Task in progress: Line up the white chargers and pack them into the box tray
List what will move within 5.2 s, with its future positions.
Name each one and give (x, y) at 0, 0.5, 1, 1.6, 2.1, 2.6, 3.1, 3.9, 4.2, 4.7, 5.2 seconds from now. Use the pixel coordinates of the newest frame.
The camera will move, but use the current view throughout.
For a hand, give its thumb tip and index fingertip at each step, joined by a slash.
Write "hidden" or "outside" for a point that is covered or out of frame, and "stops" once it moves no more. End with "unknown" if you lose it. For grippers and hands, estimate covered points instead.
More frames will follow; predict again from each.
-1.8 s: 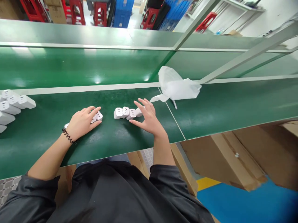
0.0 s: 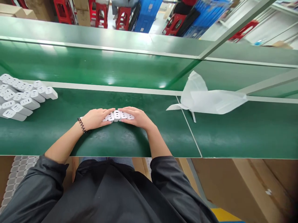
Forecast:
white charger shell: hidden hidden hidden (98, 118) (94, 119) (94, 119) (91, 118) hidden hidden hidden hidden
white charger shell: hidden (90, 122) (102, 121) (104, 120) (101, 121) (99, 100) stops
white charger shell: (105, 118) (97, 120) (109, 122) (109, 122) (109, 122) (109, 122) (109, 122) (109, 122) (108, 123) (106, 120) (106, 122)
white charger shell: (111, 116) (104, 119) (116, 120) (115, 121) (115, 121) (115, 121) (115, 121) (115, 121) (115, 121) (115, 121) (112, 121)
white charger shell: (117, 115) (110, 120) (123, 121) stops
white charger shell: (124, 115) (117, 119) (130, 121) (127, 120) stops
white charger shell: (130, 116) (123, 119) (136, 121) (134, 121) stops
white charger shell: (137, 119) (130, 119) (142, 122) (144, 123) (141, 122) stops
white charger shell: hidden hidden hidden (152, 125) (147, 121) (148, 122) (147, 121) stops
left hand: (111, 122)/(114, 111) (97, 127)/(98, 113) (109, 126)/(111, 115) (104, 127)/(108, 111) (101, 128)/(105, 109) (97, 127)/(103, 111) (94, 124)/(100, 112) (106, 125)/(107, 112) (107, 126)/(110, 117) (110, 126)/(111, 114) (113, 127)/(115, 117)
right hand: (121, 120)/(118, 111) (121, 124)/(117, 113) (132, 129)/(128, 115) (146, 127)/(141, 119) (142, 120)/(142, 117) (144, 126)/(143, 122) (143, 124)/(139, 120) (143, 124)/(138, 115) (143, 124)/(138, 115) (143, 124)/(137, 115) (141, 127)/(136, 116)

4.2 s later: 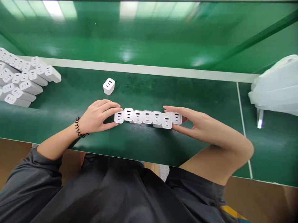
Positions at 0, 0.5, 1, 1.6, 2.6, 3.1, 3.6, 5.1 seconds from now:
white charger shell: (138, 116) (138, 116) (138, 116) (136, 112) (133, 81) stops
white charger shell: (147, 116) (147, 116) (147, 116) (147, 116) (147, 116) (147, 116) (147, 116) (133, 121)
white charger shell: (157, 118) (157, 118) (157, 118) (157, 118) (156, 115) (147, 94) (147, 90) (144, 92)
white charger shell: (167, 121) (166, 121) (164, 121) (164, 121) (165, 120) (165, 120) (165, 120) (143, 120)
white charger shell: (176, 118) (177, 118) (175, 119) (174, 119) (175, 119) (175, 117) (154, 94) (154, 94)
left hand: (117, 121)/(122, 111) (121, 122)/(124, 107) (125, 124)/(129, 111) (138, 126)/(139, 108) (153, 126)/(157, 119) (151, 109)/(151, 95) (155, 113)/(155, 100) (124, 125)/(128, 110)
right hand: (169, 123)/(162, 108) (170, 123)/(162, 108) (167, 128)/(159, 109) (166, 128)/(159, 108) (171, 130)/(161, 109) (175, 125)/(164, 108) (168, 102)/(167, 81) (142, 130)/(137, 115)

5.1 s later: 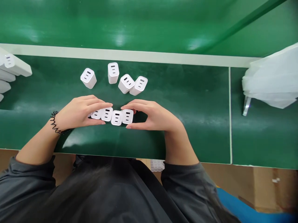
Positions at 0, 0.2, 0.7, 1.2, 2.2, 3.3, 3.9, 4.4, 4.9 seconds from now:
white charger shell: (88, 78) (88, 78) (88, 78) (88, 78) (88, 78) (86, 78) (88, 78) (89, 78) (94, 82)
white charger shell: (113, 72) (113, 72) (113, 72) (113, 72) (113, 72) (113, 72) (107, 78) (100, 78) (105, 81)
white charger shell: (139, 85) (139, 85) (139, 85) (139, 85) (139, 85) (138, 86) (137, 90) (129, 82) (125, 83)
left hand: (106, 123)/(111, 106) (106, 123)/(111, 106) (104, 124)/(110, 103) (105, 122)/(109, 104) (104, 126)/(109, 102) (86, 86)/(90, 77) (111, 83)/(114, 69) (99, 87)/(99, 63) (93, 80)/(91, 54)
right hand: (126, 127)/(121, 111) (126, 127)/(121, 111) (126, 129)/(121, 113) (125, 130)/(120, 113) (116, 126)/(114, 111) (131, 95)/(128, 80) (132, 97)/(132, 74) (130, 97)/(133, 74) (127, 125)/(127, 105)

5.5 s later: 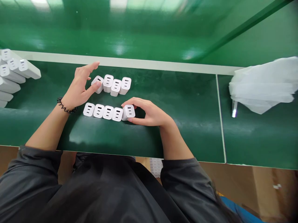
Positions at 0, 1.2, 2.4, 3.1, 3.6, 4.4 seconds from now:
white charger shell: (88, 110) (88, 110) (88, 110) (92, 111) (103, 112) (102, 111)
white charger shell: (99, 111) (99, 111) (99, 111) (100, 111) (112, 109) (111, 109)
white charger shell: (108, 112) (108, 112) (108, 112) (110, 113) (121, 108) (120, 108)
white charger shell: (117, 114) (117, 114) (117, 114) (118, 115) (130, 107) (129, 107)
white charger shell: (129, 112) (127, 115) (127, 115) (128, 115) (139, 106) (138, 106)
left hand: (101, 84)/(100, 64) (105, 85)/(106, 71) (105, 86)/(107, 75) (96, 118)/(103, 103) (108, 118)/(113, 97) (100, 123)/(111, 97)
right hand: (128, 119)/(123, 108) (125, 123)/(120, 109) (123, 120)/(119, 111) (123, 123)/(117, 109) (133, 113)/(126, 98) (131, 114)/(126, 98)

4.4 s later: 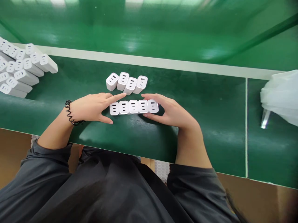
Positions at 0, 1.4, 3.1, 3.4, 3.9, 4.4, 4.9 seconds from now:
white charger shell: (114, 108) (107, 145) hidden hidden hidden hidden hidden
white charger shell: (123, 107) (108, 129) hidden hidden hidden hidden hidden
white charger shell: (133, 107) (107, 113) hidden hidden hidden hidden hidden
white charger shell: (143, 106) hidden hidden hidden (74, 144) (132, 112) hidden
white charger shell: (153, 106) (138, 107) (138, 107) (138, 107) (138, 107) (144, 104) (123, 114)
left hand: (111, 120)/(125, 94) (92, 101)/(121, 100) (32, 184)/(29, 178) (32, 184)/(29, 177) (45, 177)/(44, 166) (48, 165)/(47, 154) (75, 136)/(69, 123)
right hand: (144, 114)/(140, 96) (111, 141)/(105, 130) (70, 156)/(73, 157) (69, 155)/(71, 158) (35, 161)/(32, 159) (135, 110)/(152, 93) (120, 119)/(122, 104)

